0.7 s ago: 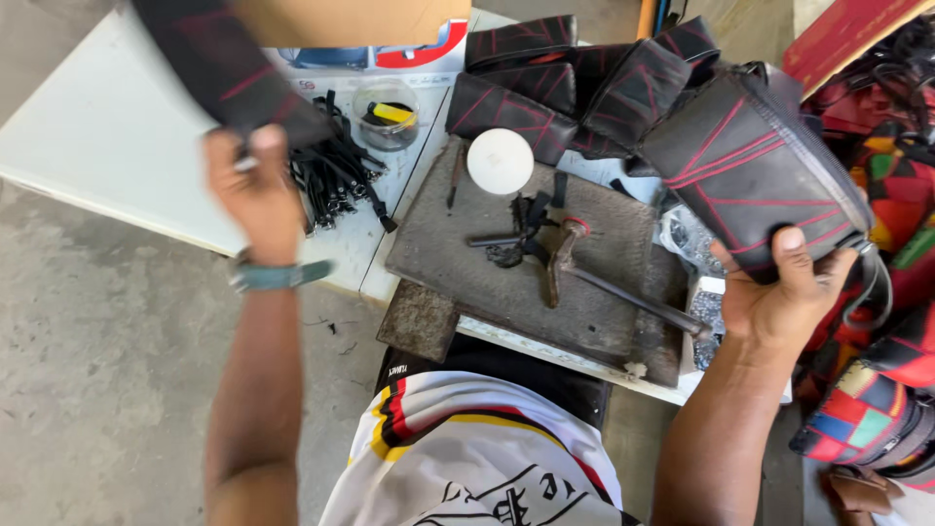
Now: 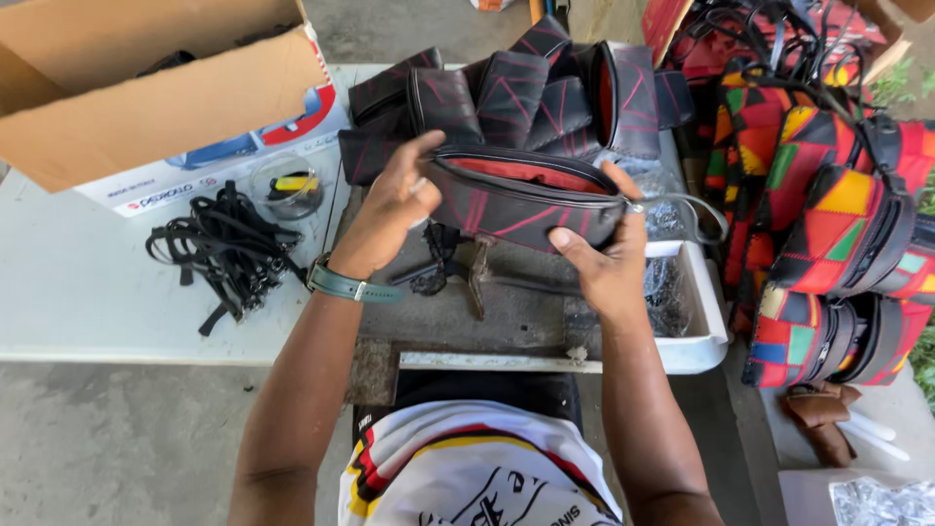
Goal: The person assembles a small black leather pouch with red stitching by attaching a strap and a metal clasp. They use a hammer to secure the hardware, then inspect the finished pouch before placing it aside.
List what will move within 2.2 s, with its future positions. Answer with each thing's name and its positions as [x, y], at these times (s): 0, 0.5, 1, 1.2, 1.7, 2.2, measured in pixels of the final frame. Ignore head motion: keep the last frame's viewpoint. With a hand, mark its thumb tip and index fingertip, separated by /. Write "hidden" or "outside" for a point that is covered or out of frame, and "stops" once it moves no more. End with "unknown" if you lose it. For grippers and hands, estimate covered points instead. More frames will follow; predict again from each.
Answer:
black red-stitched pouch with wrist strap: [526, 202] [400, 244] [353, 253] [336, 254] [38, 294] [10, 265]
left hand: [432, 184]/[434, 138] [353, 270]/[327, 232] [292, 276]/[269, 250] [275, 283]/[248, 253] [20, 296]/outside [11, 272]/outside
right hand: [552, 236]/[602, 170] [551, 232]/[530, 210] [591, 198]/[564, 189] [588, 180]/[576, 185] [396, 157]/[393, 125] [266, 88]/[215, 8]

